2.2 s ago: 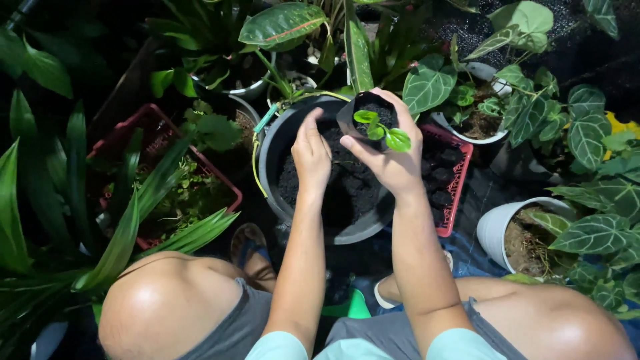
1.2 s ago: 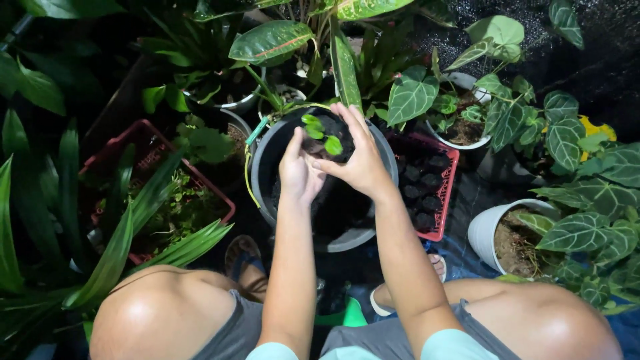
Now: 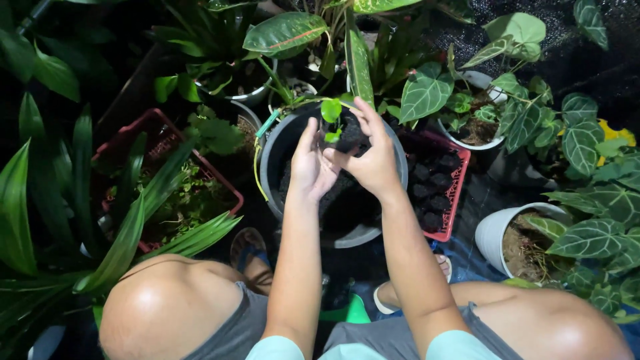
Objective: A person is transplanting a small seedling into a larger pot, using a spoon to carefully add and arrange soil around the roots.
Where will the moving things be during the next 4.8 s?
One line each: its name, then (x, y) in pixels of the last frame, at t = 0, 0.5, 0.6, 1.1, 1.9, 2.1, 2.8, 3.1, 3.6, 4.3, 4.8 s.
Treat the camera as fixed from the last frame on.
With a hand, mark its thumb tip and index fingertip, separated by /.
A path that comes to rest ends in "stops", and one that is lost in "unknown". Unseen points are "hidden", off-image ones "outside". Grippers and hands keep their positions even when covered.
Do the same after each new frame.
small black pot with seedling: (340, 131) (326, 135) (321, 135) (326, 136) (307, 136) (310, 135) (306, 138) (309, 138) (308, 137) (317, 135) (323, 136)
metal spoon: hidden hidden hidden (349, 167) (355, 136) (365, 138) (392, 147) (382, 144) (387, 142) (357, 135) hidden
left hand: (315, 114)/(337, 116) (306, 118)/(327, 113) (302, 122)/(318, 117) (305, 118)/(334, 118) (283, 115)/(311, 115) (287, 116)/(316, 115) (282, 116)/(309, 116) (286, 116)/(316, 116) (284, 114)/(314, 114) (293, 114)/(325, 114) (300, 114)/(333, 113)
right hand: (325, 153)/(356, 97) (316, 170)/(353, 96) (335, 148)/(362, 97) (347, 178)/(351, 157) (361, 137)/(359, 133) (376, 131)/(374, 131) (397, 131)/(396, 134) (397, 127)/(387, 131) (407, 128)/(395, 131) (354, 132)/(355, 135) (338, 145)/(336, 150)

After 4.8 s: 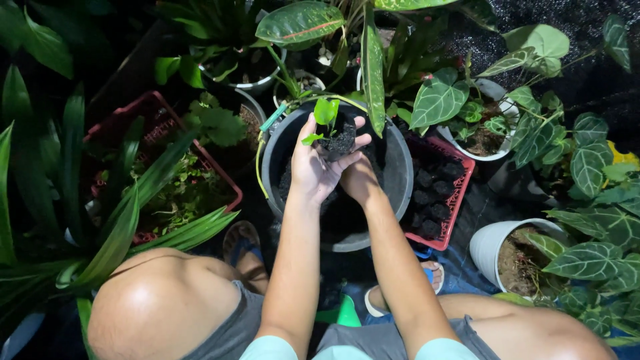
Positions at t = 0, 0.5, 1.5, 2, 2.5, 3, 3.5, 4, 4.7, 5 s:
small black pot with seedling: (335, 138) (312, 133) (301, 127) (304, 126) (342, 135) (341, 135) (340, 126) (336, 128) (343, 139) (341, 139)
metal spoon: hidden hidden (360, 140) (371, 137) (425, 126) (408, 135) (390, 130) (389, 124) (414, 142) (414, 140)
left hand: (313, 113)/(347, 115) (290, 110)/(319, 105) (275, 112)/(297, 101) (279, 112)/(301, 102) (319, 124)/(329, 104) (315, 130)/(318, 107) (314, 131)/(312, 103) (312, 132)/(311, 103) (316, 132)/(319, 101) (315, 132)/(318, 100)
right hand: (345, 146)/(343, 151) (340, 152)/(335, 155) (370, 134)/(362, 137) (385, 129)/(377, 132) (457, 118)/(450, 121) (421, 136)/(421, 137) (396, 140)/(399, 141) (401, 143)/(400, 140) (449, 144)/(433, 141) (446, 146)/(431, 142)

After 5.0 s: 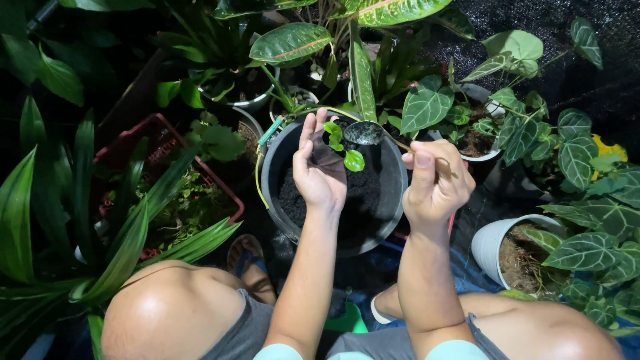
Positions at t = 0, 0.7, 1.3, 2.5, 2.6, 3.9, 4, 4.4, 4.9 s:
small black pot with seedling: (333, 149) (335, 149) (335, 146) (334, 144) (334, 146) (297, 127) (297, 125) (297, 129) (309, 140)
metal spoon: (397, 144) (395, 141) (387, 136) (387, 134) (383, 136) (328, 154) (331, 154) (343, 153) (392, 133)
left hand: (308, 144)/(309, 115) (311, 142)/(313, 115) (312, 141)/(316, 115) (312, 141)/(318, 115) (312, 142)/(318, 115) (270, 128)/(282, 128) (271, 127)/(283, 127) (271, 127)/(283, 115) (287, 136)/(291, 121)
right hand: (426, 147)/(413, 145) (413, 153)/(403, 147) (394, 156)/(389, 145) (399, 157)/(394, 146) (393, 157)/(388, 146) (338, 153)/(333, 149) (331, 157)/(328, 155) (362, 145)/(354, 147) (426, 126)/(414, 129)

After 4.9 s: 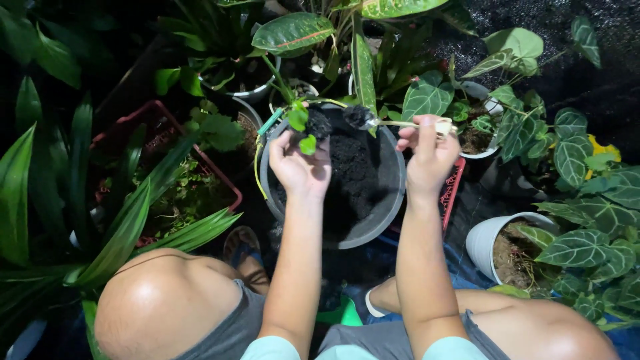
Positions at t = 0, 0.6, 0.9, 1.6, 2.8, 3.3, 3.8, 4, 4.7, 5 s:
small black pot with seedling: (310, 128) (327, 128) (327, 126) (323, 134) (329, 136) (326, 133) (329, 134) (330, 134) (281, 116) (294, 112)
metal spoon: (393, 123) (380, 125) (367, 125) (404, 124) (394, 130) (393, 135) (397, 132) (393, 126) (333, 143) (324, 147)
left hand: (288, 123)/(293, 109) (312, 141)/(304, 121) (311, 138)/(301, 116) (305, 142)/(298, 117) (311, 144)/(307, 114) (308, 143)/(302, 112) (310, 142)/(305, 111) (312, 141)/(308, 110) (249, 118)/(259, 103) (270, 123)/(271, 96)
right hand: (427, 117)/(415, 119) (398, 130)/(395, 132) (380, 136)/(377, 134) (445, 135)/(435, 130) (429, 138)/(419, 133) (424, 139)/(416, 138) (424, 134)/(417, 132) (420, 130)/(412, 129) (344, 141)/(338, 137) (331, 150)/(325, 146)

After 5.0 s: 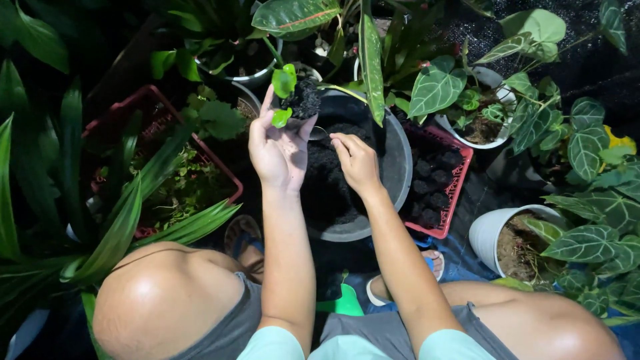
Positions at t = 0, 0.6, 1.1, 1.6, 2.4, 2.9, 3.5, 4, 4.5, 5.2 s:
small black pot with seedling: (298, 100) (298, 104) (322, 116) (345, 144) (354, 140) (356, 133) (355, 131) (361, 139) (367, 140) (326, 126)
metal spoon: (328, 137) (357, 130) (381, 125) (419, 119) (424, 117) (398, 118) (394, 118) (430, 125) (414, 126) (375, 121)
left hand: (272, 112)/(273, 82) (270, 111)/(275, 85) (294, 109)/(309, 90) (333, 112)/(345, 112) (374, 142)/(351, 114) (370, 132)/(351, 114) (369, 131)/(349, 113) (381, 144)/(362, 116) (388, 146)/(370, 119) (341, 130)/(323, 104)
right hand: (336, 141)/(330, 136) (357, 132)/(349, 135) (405, 114)/(392, 119) (465, 105)/(446, 108) (477, 111)/(453, 110) (430, 117)/(417, 115) (420, 129)/(412, 124) (485, 132)/(461, 129) (445, 130)/(427, 130) (401, 109)/(392, 113)

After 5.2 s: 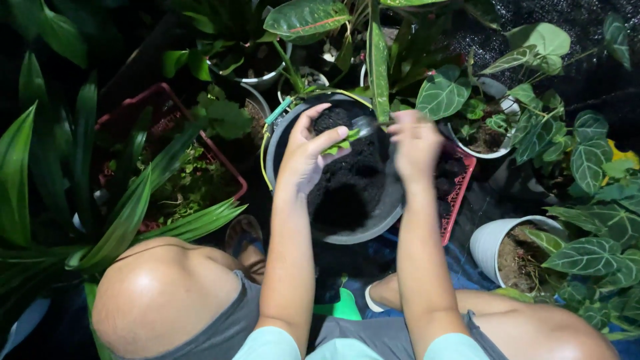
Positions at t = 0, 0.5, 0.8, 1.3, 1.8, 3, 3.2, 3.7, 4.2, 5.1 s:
small black pot with seedling: (332, 127) (331, 126) (330, 127) (344, 131) (356, 138) (365, 142) stops
metal spoon: (380, 124) (397, 122) (408, 120) (426, 118) (399, 120) (415, 123) (413, 123) (425, 117) (420, 121) (421, 123)
left hand: (347, 131)/(330, 105) (345, 131)/(329, 107) (345, 131)/(329, 107) (358, 136)/(342, 112) (371, 142)/(356, 120) (385, 148)/(369, 123) stops
right hand: (406, 113)/(397, 117) (341, 151)/(336, 150) (347, 147)/(342, 152) (471, 106)/(453, 108) (434, 120)/(424, 118) (454, 112)/(435, 119) (450, 112)/(433, 118) (468, 112)/(449, 116) (454, 116)/(437, 121) (457, 119)/(437, 124)

